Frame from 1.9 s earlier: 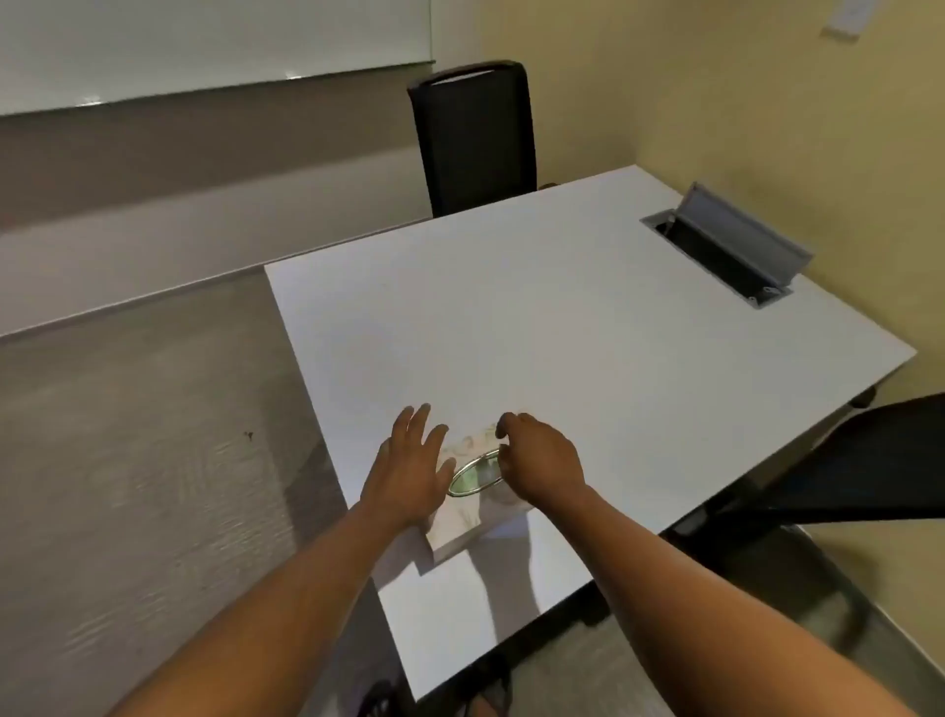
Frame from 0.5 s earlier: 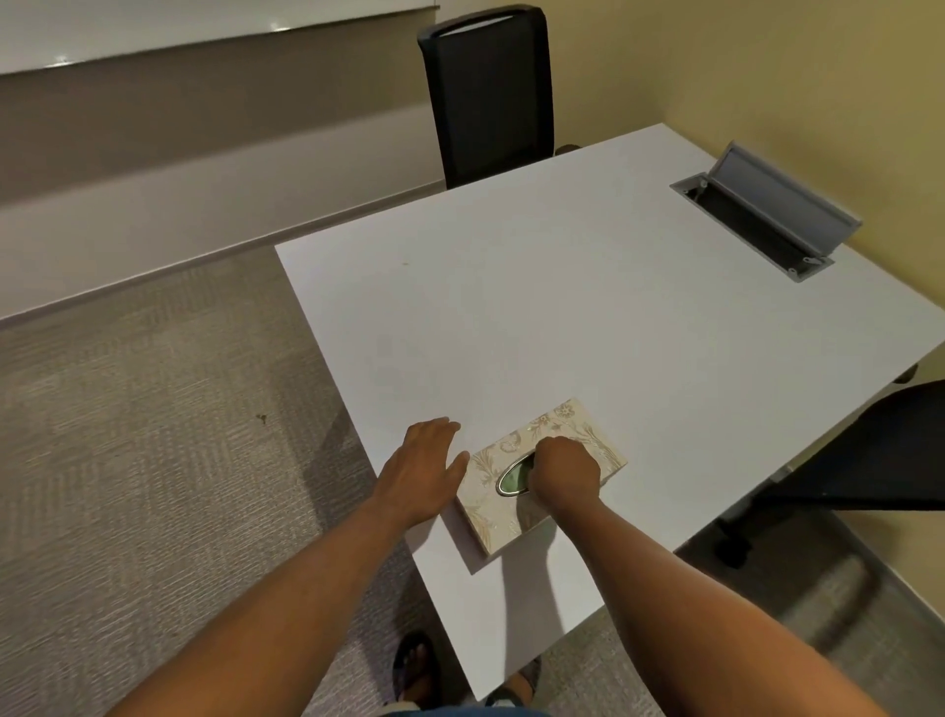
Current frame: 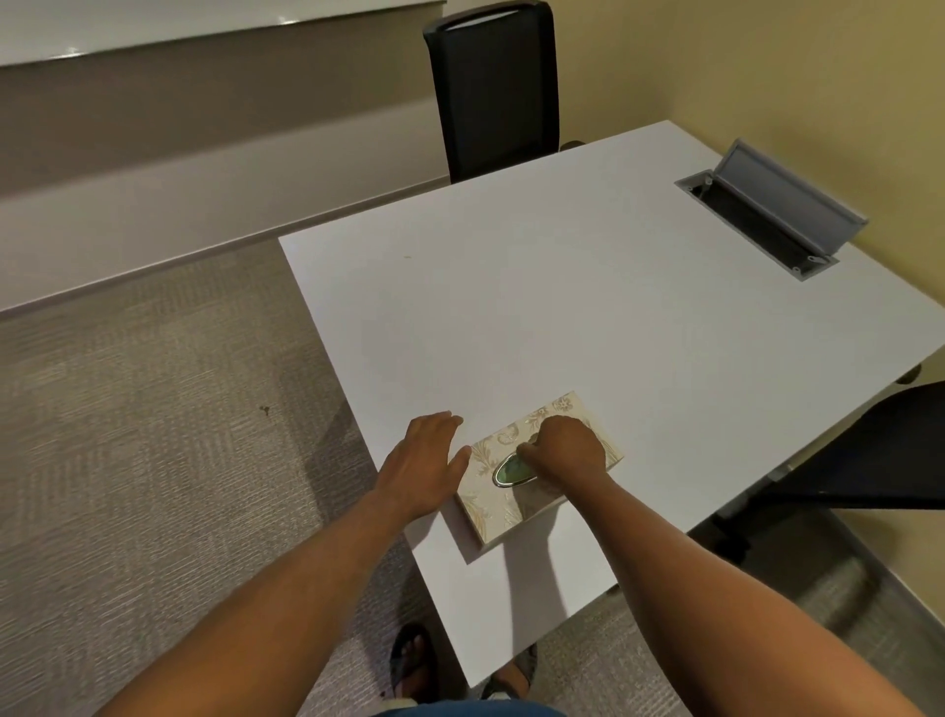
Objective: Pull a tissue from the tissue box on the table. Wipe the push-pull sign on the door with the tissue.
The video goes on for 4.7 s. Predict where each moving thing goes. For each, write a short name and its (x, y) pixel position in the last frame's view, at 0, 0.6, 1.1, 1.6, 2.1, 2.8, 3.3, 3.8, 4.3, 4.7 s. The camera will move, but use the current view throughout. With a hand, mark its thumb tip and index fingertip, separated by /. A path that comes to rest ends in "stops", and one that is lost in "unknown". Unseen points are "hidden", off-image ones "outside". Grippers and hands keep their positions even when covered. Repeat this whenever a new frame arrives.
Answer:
white tissue: hidden hidden hidden (541, 457) (560, 442) (763, 452) outside hidden hidden hidden
left hand: (465, 446)/(456, 413) (472, 453)/(463, 419) (484, 472)/(471, 427) (491, 469)/(472, 433) (510, 466)/(492, 431) (693, 460)/(686, 427) outside unknown
right hand: (525, 445)/(541, 446) (539, 454)/(539, 450) (525, 457)/(537, 454) (553, 445)/(567, 456) (583, 419)/(598, 437) (797, 415)/(800, 412) outside unknown

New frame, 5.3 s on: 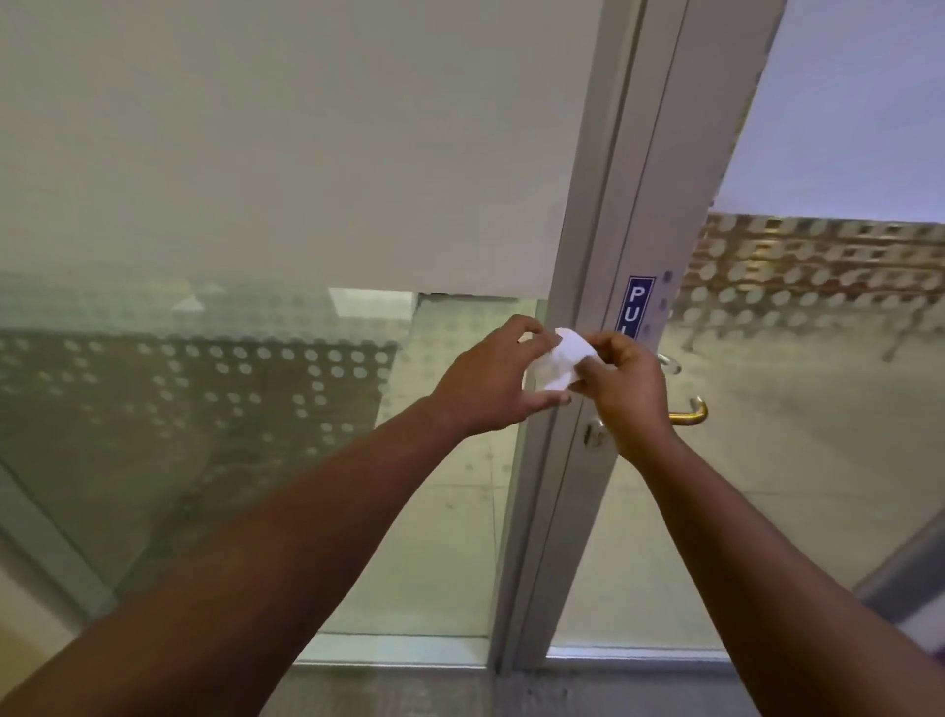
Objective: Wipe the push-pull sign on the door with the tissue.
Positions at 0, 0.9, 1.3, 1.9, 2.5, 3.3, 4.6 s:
white tissue: (561, 359) (626, 321) (627, 299) (681, 288) (673, 275) (652, 294) (655, 309)
left hand: (566, 391)/(556, 337) (616, 316)/(623, 300) (631, 280)/(637, 281) (625, 271)/(654, 224) (624, 277)/(669, 214) stops
right hand: (578, 359)/(573, 343) (635, 320)/(633, 308) (623, 322)/(637, 287) (688, 299)/(695, 282) (671, 279)/(684, 269) (656, 301)/(663, 291) (657, 321)/(672, 304)

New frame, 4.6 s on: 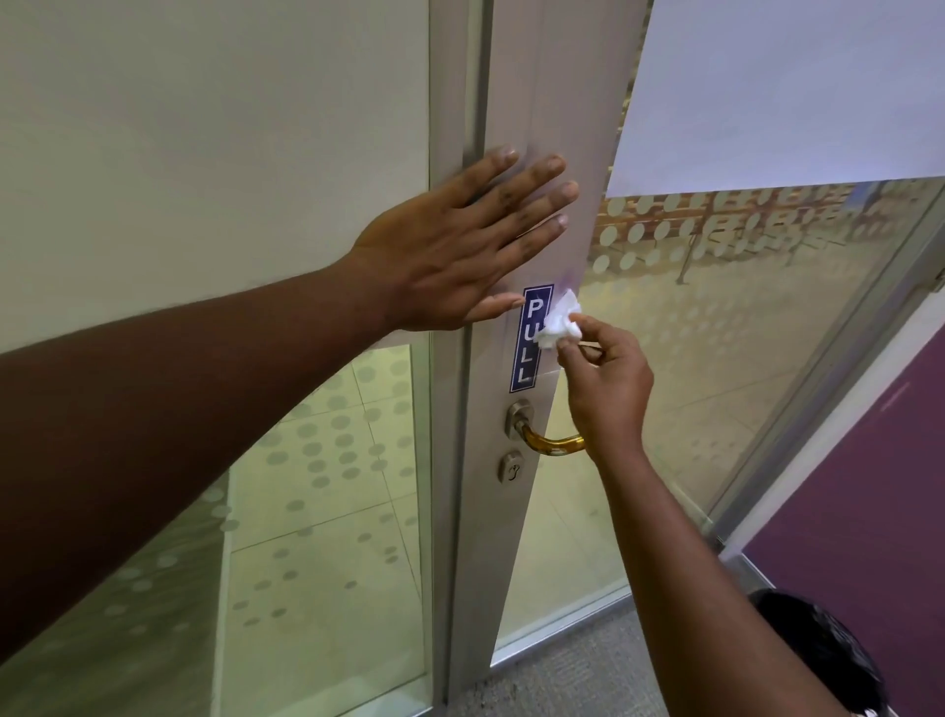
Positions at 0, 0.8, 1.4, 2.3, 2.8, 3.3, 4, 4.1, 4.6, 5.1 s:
white tissue: (558, 321) (547, 312) (551, 317) (552, 301) (557, 304) (549, 313) (560, 310) (555, 317) (557, 320) (555, 325)
right hand: (565, 336)/(576, 311) (542, 374)/(552, 319) (502, 367)/(547, 319) (526, 354)/(549, 300) (548, 347)/(559, 302) (533, 339)/(537, 318) (560, 329)/(568, 304) (551, 343)/(565, 309) (559, 335)/(567, 319) (555, 336)/(557, 330)

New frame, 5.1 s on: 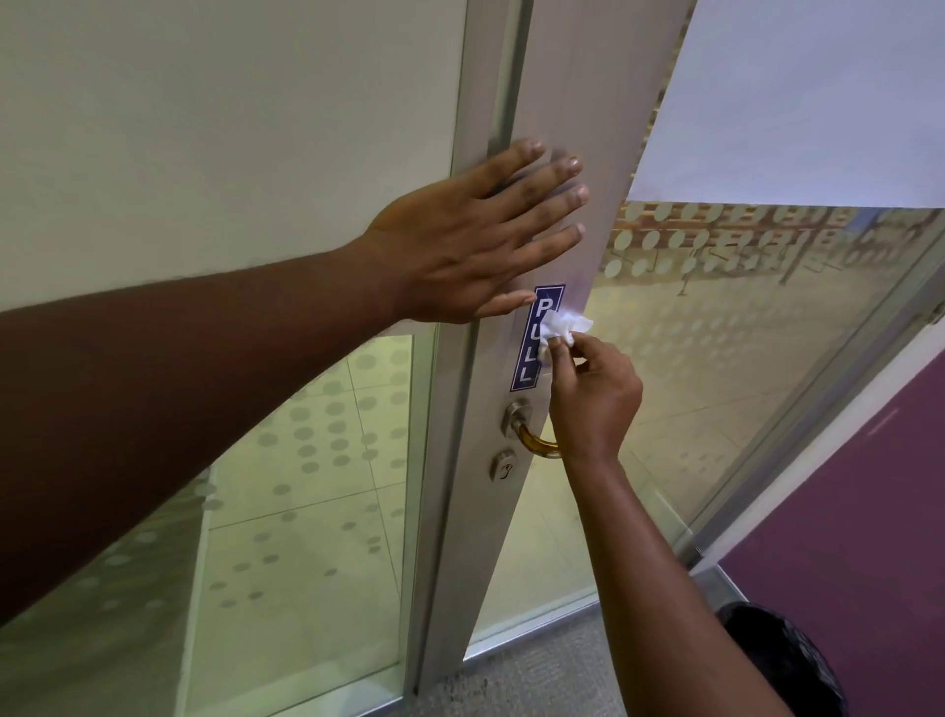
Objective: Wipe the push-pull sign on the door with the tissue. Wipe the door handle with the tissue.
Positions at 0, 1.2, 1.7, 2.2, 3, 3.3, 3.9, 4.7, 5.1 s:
white tissue: (563, 327) (572, 331) (564, 338) (563, 312) (615, 391) (626, 390) (606, 415) (601, 429) (582, 445)
left hand: (539, 299)/(587, 212) (542, 300)/(593, 211) (542, 300)/(596, 211) (543, 301)/(594, 213) (543, 301)/(593, 214) (549, 305)/(600, 212) (536, 362)/(586, 292) stops
right hand: (562, 338)/(564, 332) (572, 349)/(575, 326) (561, 359)/(562, 336) (564, 345)/(574, 306) (628, 393)/(612, 383) (645, 397)/(624, 390) (614, 412)/(609, 419) (607, 422)/(603, 417) (597, 436)/(591, 433)

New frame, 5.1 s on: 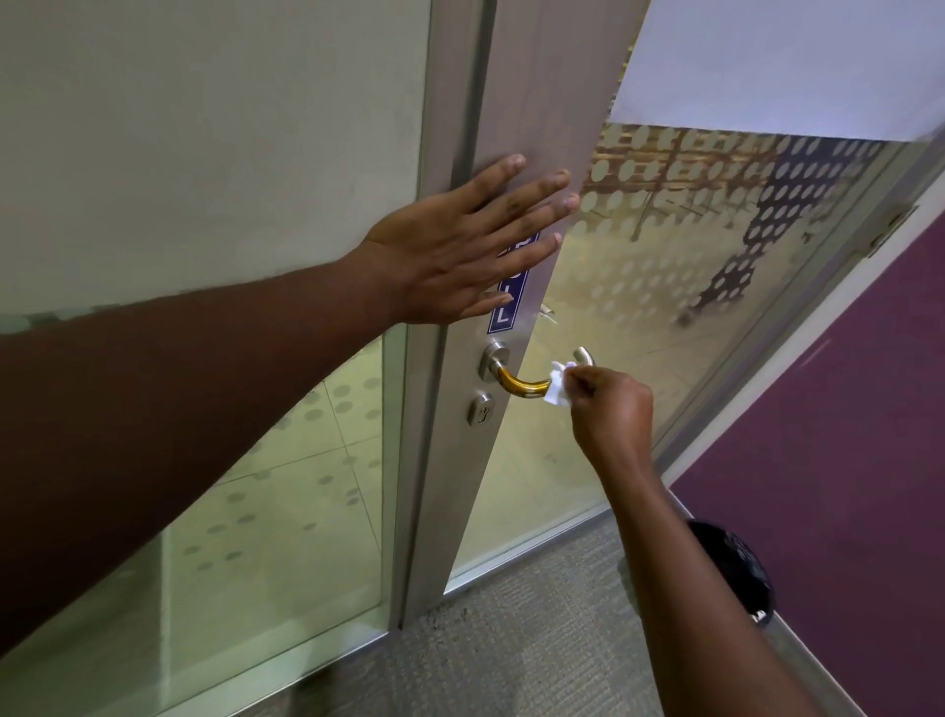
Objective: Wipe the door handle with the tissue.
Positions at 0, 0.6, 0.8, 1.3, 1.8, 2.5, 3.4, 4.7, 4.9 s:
white tissue: (560, 383) (556, 372) (545, 373) (505, 364) (518, 374) (516, 383) (536, 380) (592, 365) (582, 369)
right hand: (575, 373)/(568, 372) (584, 407)/(559, 368) (565, 403)/(547, 372) (526, 390)/(503, 362) (546, 391)/(522, 386) (535, 384)/(519, 390) (549, 374)/(526, 372) (590, 373)/(586, 356) (584, 377)/(580, 360)

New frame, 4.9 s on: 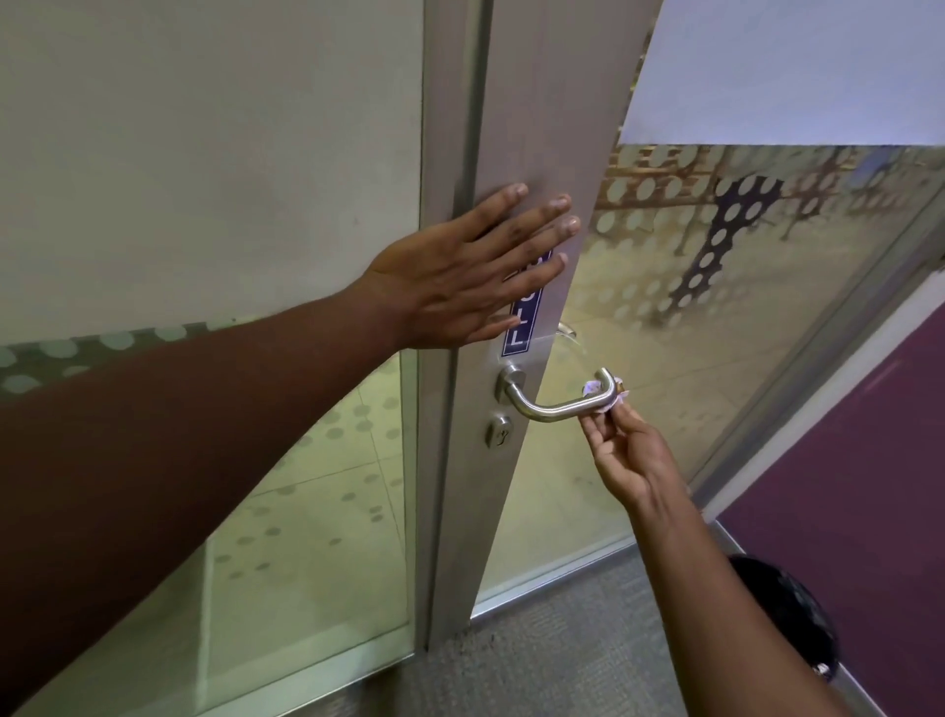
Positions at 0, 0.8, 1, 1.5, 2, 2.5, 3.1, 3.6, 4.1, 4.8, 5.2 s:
white tissue: (602, 393) (546, 422) (518, 408) (538, 414) (584, 397) (511, 402) (592, 376) (595, 384) (602, 377) (567, 426) (532, 432)
right hand: (605, 401)/(600, 383) (547, 430)/(542, 399) (517, 420)/(516, 393) (527, 431)/(528, 399) (591, 398)/(577, 389) (538, 415)/(515, 406) (618, 384)/(595, 376) (598, 382)/(585, 380) (608, 374)/(588, 375) (573, 423)/(567, 415) (538, 433)/(527, 424)

